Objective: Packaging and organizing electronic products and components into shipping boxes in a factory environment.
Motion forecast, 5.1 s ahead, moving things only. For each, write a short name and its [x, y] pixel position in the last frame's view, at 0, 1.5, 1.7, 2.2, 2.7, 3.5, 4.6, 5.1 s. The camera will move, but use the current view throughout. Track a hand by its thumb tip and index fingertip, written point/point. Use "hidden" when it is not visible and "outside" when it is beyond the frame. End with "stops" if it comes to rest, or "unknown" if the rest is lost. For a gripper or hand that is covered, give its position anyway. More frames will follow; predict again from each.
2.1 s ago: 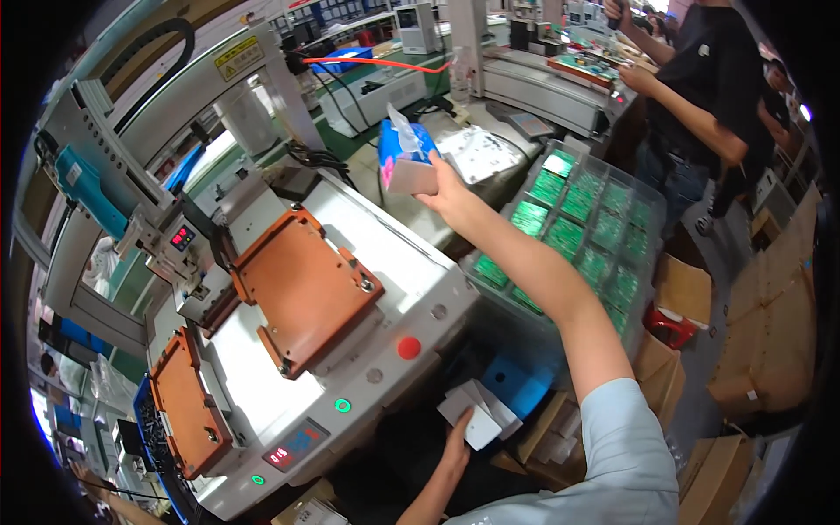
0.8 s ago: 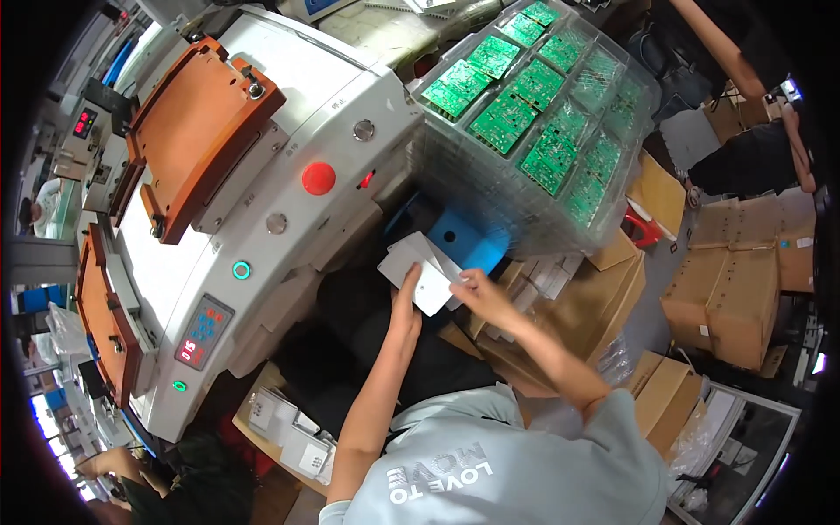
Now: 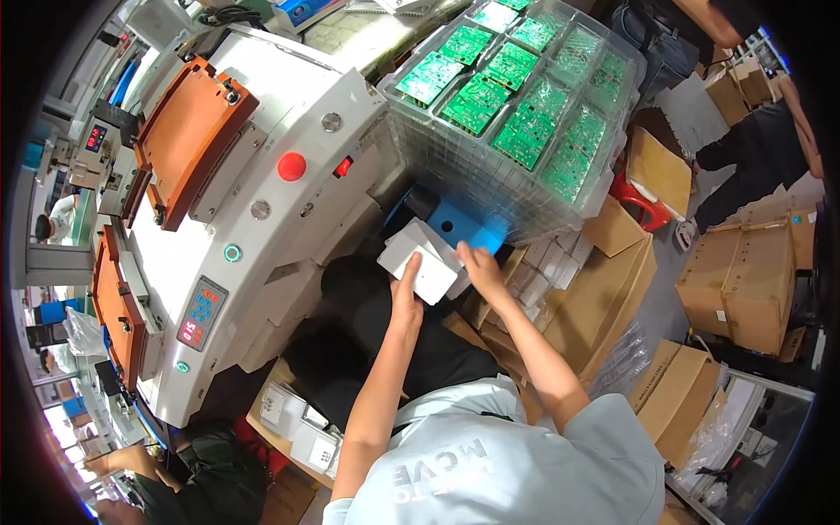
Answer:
stack of white plastic panels: [424, 260] [441, 256] [460, 248] [442, 269] [451, 254] [448, 258] [440, 254] [436, 256]
left hand: [417, 257]/[408, 252] [430, 250]/[434, 246] [454, 244]/[456, 239] [432, 270]/[431, 265] [439, 260]/[436, 259] [431, 268]/[417, 268] [403, 270]/[414, 264] [393, 273]/[393, 266]
right hand: [452, 259]/[452, 250] [469, 255]/[474, 252] [486, 245]/[486, 244] [490, 243]/[491, 244] [486, 241]/[493, 244] [464, 264]/[483, 261] [455, 268]/[461, 270] [447, 267]/[450, 269]

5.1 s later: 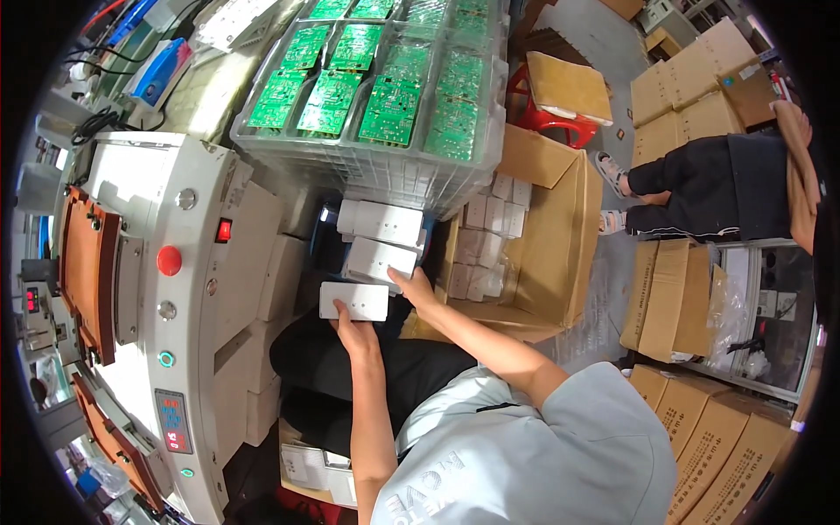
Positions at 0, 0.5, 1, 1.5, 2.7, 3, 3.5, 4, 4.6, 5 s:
stack of white plastic panels: [374, 262] [376, 258] [378, 247] [380, 243] stops
left hand: [337, 299]/[336, 291] [350, 284]/[347, 277] [349, 279]/[352, 273] [360, 276]/[349, 275] [347, 272]/[346, 266] [348, 270]/[363, 259] [317, 224]/[317, 225] [362, 210]/[360, 211] [337, 283]/[330, 271] [347, 312]/[346, 301]
right hand: [388, 270]/[394, 269] [393, 279]/[400, 281] [392, 264]/[406, 266] [407, 263]/[426, 257] [395, 256]/[419, 234] [383, 245]/[393, 217] [416, 227]/[430, 226] [393, 220]/[412, 227] [366, 372]/[362, 329] [366, 369]/[348, 337]

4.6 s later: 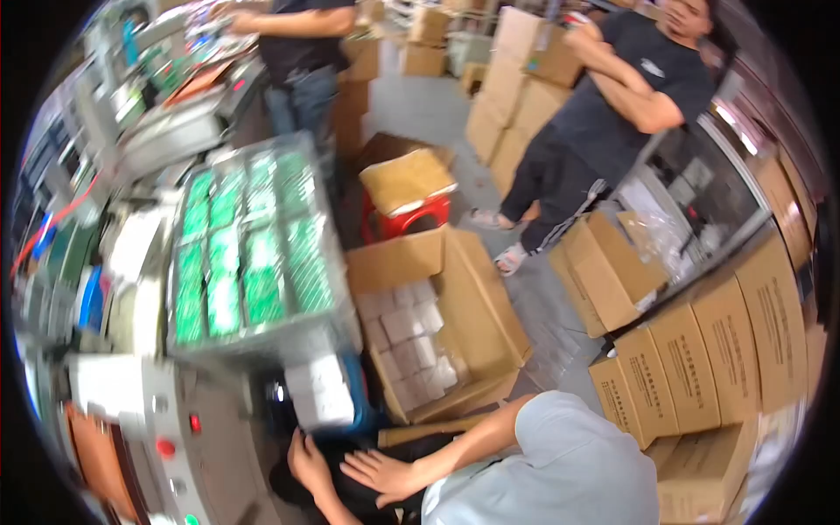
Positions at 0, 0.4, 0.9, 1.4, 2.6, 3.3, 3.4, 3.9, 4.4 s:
left hand: [308, 436]/[298, 428] [327, 455]/[322, 446] [324, 458]/[323, 455] [314, 466]/[309, 460] [406, 439]/[401, 428] [376, 438]/[367, 444] [378, 434]/[369, 439] [373, 432]/[367, 435] [371, 432]/[365, 435]

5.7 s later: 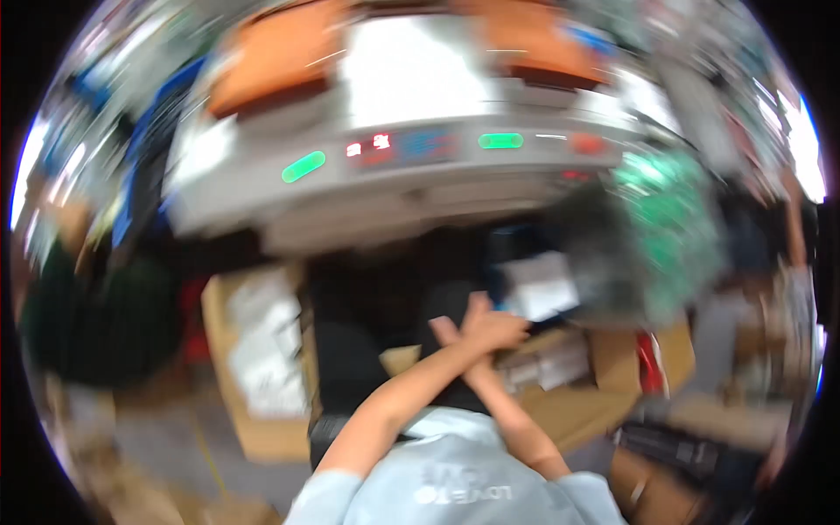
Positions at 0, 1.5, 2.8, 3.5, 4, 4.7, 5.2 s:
black ribbed device: hidden hidden hidden [157, 190] [157, 190] [157, 190] [224, 215]
left hand: [503, 333]/[511, 321] [517, 338]/[519, 330] [518, 337]/[521, 328] [538, 342]/[540, 337] [521, 319]/[527, 321] [159, 252]/[135, 218] unknown

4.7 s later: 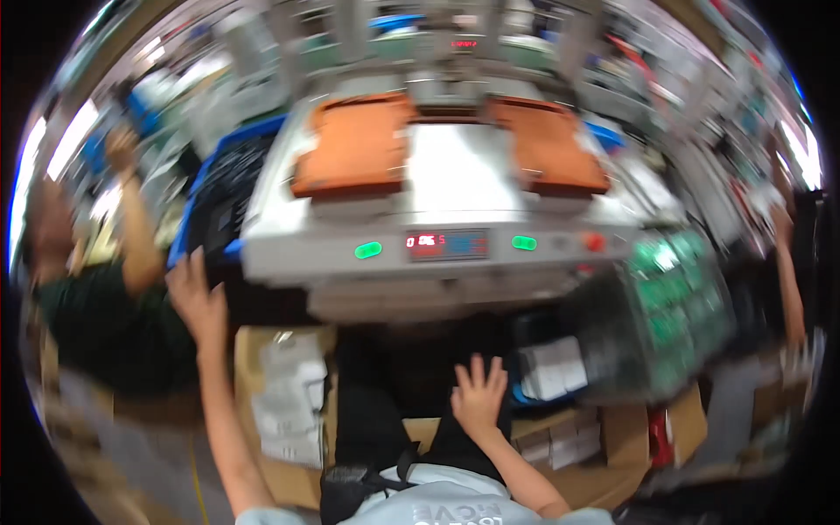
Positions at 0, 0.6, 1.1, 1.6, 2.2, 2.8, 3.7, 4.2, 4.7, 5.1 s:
black ribbed device: [213, 234] [278, 272] [362, 315] [433, 428] [422, 427] [441, 417] [357, 340] [293, 300] [252, 341] [287, 327]
right hand: [459, 391]/[463, 369] [446, 386]/[452, 364] [382, 439]/[366, 419] [468, 440]/[457, 429] [453, 431]/[451, 422] [465, 413]/[466, 408] [412, 379]/[408, 365] [380, 336]/[375, 325] [332, 341]/[329, 332] [319, 304]/[316, 298]

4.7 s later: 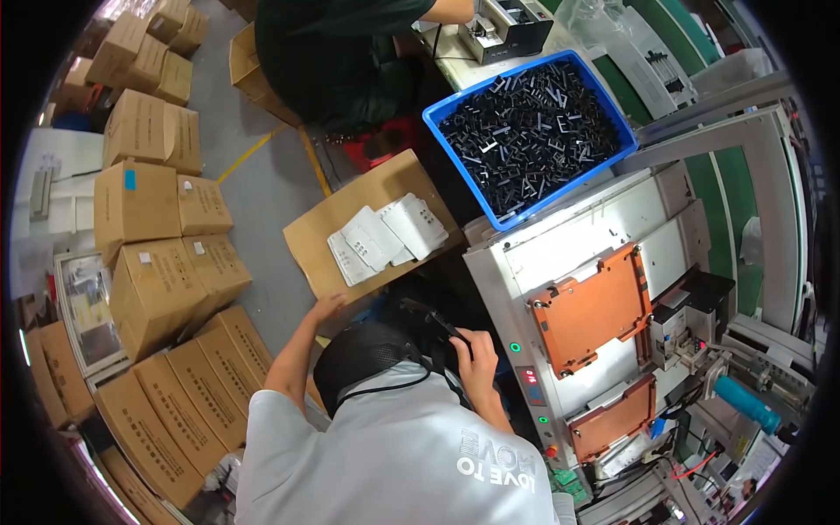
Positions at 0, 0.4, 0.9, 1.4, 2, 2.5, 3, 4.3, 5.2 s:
black ribbed device: [427, 323] [449, 307] [456, 313] [469, 306] [309, 307] [195, 315] [153, 352] [219, 325] [238, 404]
left hand: [344, 297]/[346, 302] [343, 353]/[341, 352] [360, 392]/[361, 388] [369, 417]/[367, 414] [262, 312]/[267, 303] [191, 332]/[204, 319] [156, 357]/[152, 345] [187, 294]/[193, 284] [225, 405]/[246, 401]
right hand: [454, 338]/[459, 333] [475, 316]/[479, 310] [483, 309]/[485, 305] [495, 299]/[498, 296] [316, 290]/[319, 297] [190, 295]/[192, 298] [150, 335]/[146, 335] [226, 341]/[233, 335] [231, 407]/[247, 410]

